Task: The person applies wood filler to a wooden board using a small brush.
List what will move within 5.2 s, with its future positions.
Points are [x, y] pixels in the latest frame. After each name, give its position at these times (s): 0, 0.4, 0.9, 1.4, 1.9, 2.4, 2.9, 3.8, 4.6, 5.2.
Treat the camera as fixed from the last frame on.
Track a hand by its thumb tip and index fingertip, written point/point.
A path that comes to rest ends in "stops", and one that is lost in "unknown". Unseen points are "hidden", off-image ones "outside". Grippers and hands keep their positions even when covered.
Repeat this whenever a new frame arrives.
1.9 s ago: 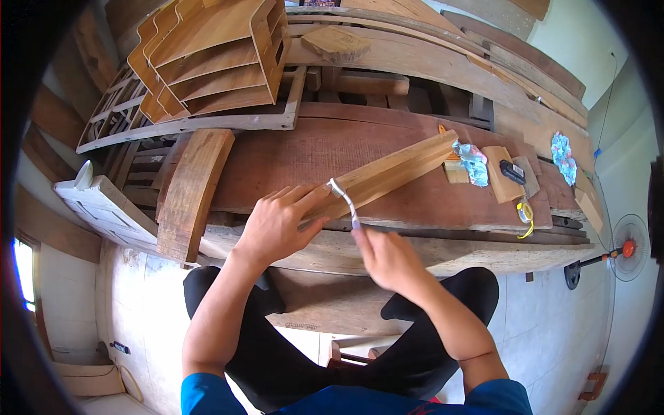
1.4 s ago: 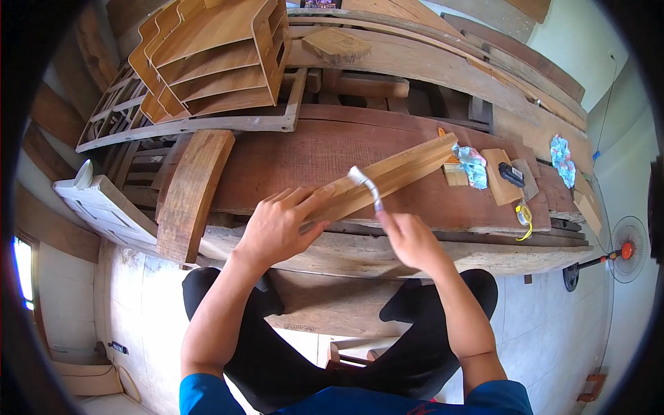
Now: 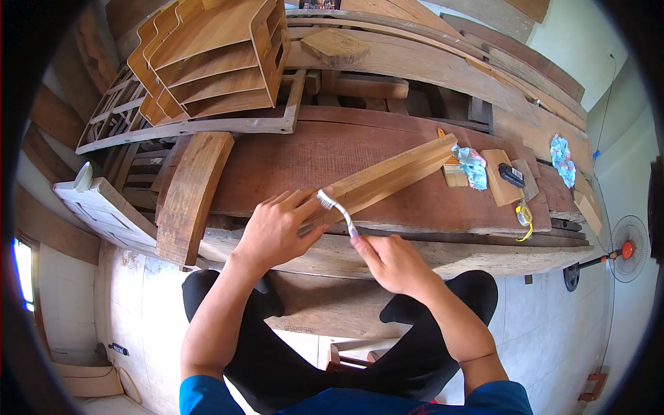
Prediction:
white toothbrush with purple grip: [343, 213] [347, 209] [346, 209] [334, 219] [338, 216] [341, 215] [350, 208] [363, 199] [412, 175] [437, 163]
left hand: [322, 227]/[326, 193] [322, 228]/[327, 192] [323, 227]/[325, 194] [323, 227]/[332, 189] [324, 226]/[333, 189] [323, 226]/[333, 188] [322, 227]/[320, 197] [326, 225]/[334, 188] [324, 220]/[323, 182] [286, 217]/[288, 202]
right hand: [354, 240]/[364, 259] [357, 231]/[367, 249] [355, 237]/[366, 252] [345, 246]/[356, 260] [349, 241]/[362, 255] [352, 239]/[365, 255] [359, 233]/[369, 245] [370, 224]/[378, 237] [414, 195]/[420, 216] [437, 184]/[436, 203]

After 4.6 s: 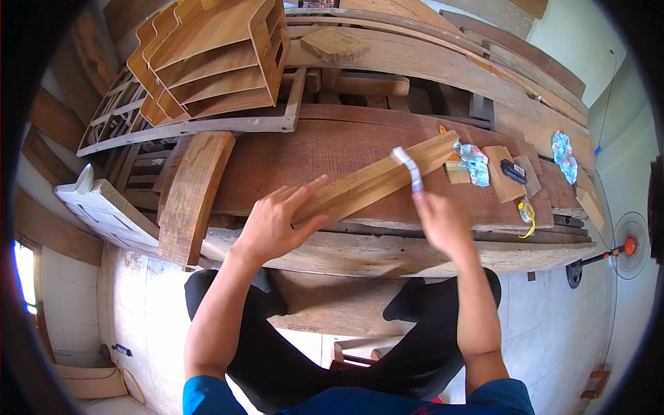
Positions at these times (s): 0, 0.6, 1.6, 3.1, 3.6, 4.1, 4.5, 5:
white toothbrush with purple grip: [414, 172] [439, 160] [334, 215] [365, 200] [342, 232] [367, 204] [385, 190] [423, 172]
long light-brown wooden board: [373, 181] [376, 180] [374, 182] [387, 180] [393, 178] stops
left hand: [327, 218]/[325, 179] [289, 215]/[290, 200] [288, 223]/[289, 199] [305, 218]/[302, 204] stops
right hand: [416, 192]/[422, 213] [440, 181]/[438, 200] [344, 240]/[358, 250] [370, 227]/[381, 243] [356, 252]/[370, 264] [376, 230]/[388, 251] [392, 215]/[402, 239] [422, 191]/[427, 218]

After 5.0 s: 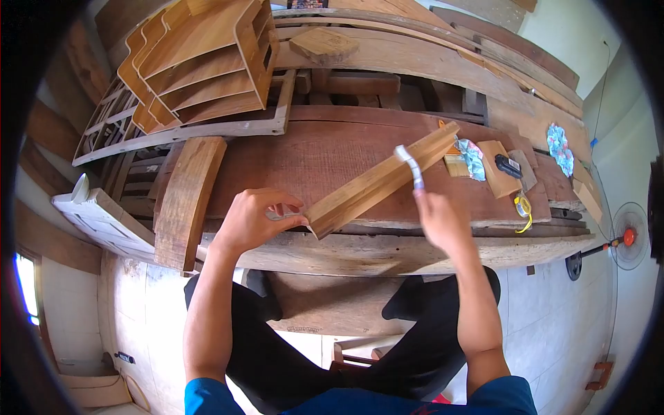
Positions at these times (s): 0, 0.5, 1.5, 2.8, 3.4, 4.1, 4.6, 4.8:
white toothbrush with purple grip: [415, 170] [413, 170] [402, 172] [472, 140] [462, 140] [469, 138] [470, 138] [465, 134]
right hand: [414, 190]/[420, 216] [413, 191]/[419, 219] [406, 194]/[419, 219] [472, 153]/[471, 165] [467, 154]/[466, 168] [473, 152]/[470, 163] [475, 153]/[472, 166] [469, 149]/[467, 159]

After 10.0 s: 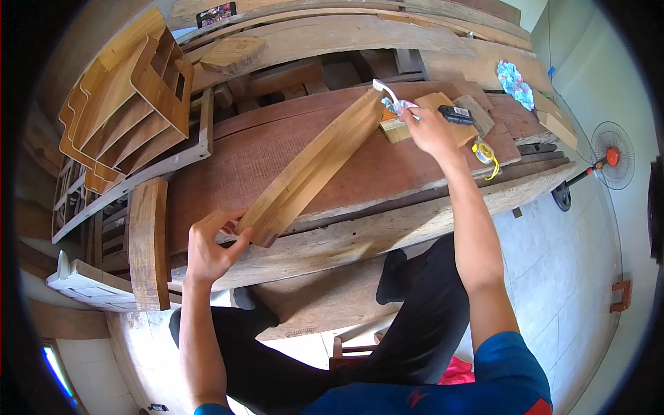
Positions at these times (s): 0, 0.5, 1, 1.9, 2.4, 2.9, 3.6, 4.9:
white toothbrush with purple grip: [393, 96] [387, 100] [397, 100] [397, 99] [392, 98] [389, 101] [386, 102] [382, 104]
right hand: [401, 108]/[404, 114] [399, 115]/[405, 123] [404, 113]/[411, 123] [405, 112]/[409, 123] [400, 116]/[405, 123] [399, 117]/[404, 126] [394, 116]/[401, 125] [392, 121]/[396, 127]

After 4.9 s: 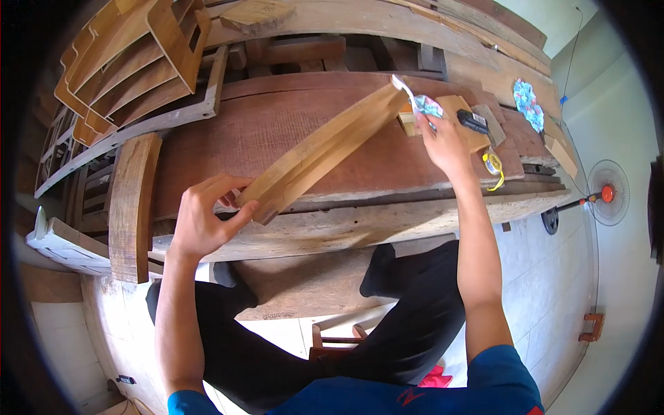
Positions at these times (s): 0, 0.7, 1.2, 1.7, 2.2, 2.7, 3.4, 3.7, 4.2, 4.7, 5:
white toothbrush with purple grip: [410, 94] [411, 94] [406, 98] [409, 98] [406, 93] [404, 101] [396, 103] [395, 104] [400, 109] stops
right hand: [418, 114]/[418, 121] [419, 115]/[422, 126] [414, 119]/[414, 127] [417, 121]/[418, 130] [411, 115]/[413, 123] [413, 123]/[413, 130] [407, 127]/[410, 138] [405, 126]/[407, 137] [410, 129]/[412, 140] stops

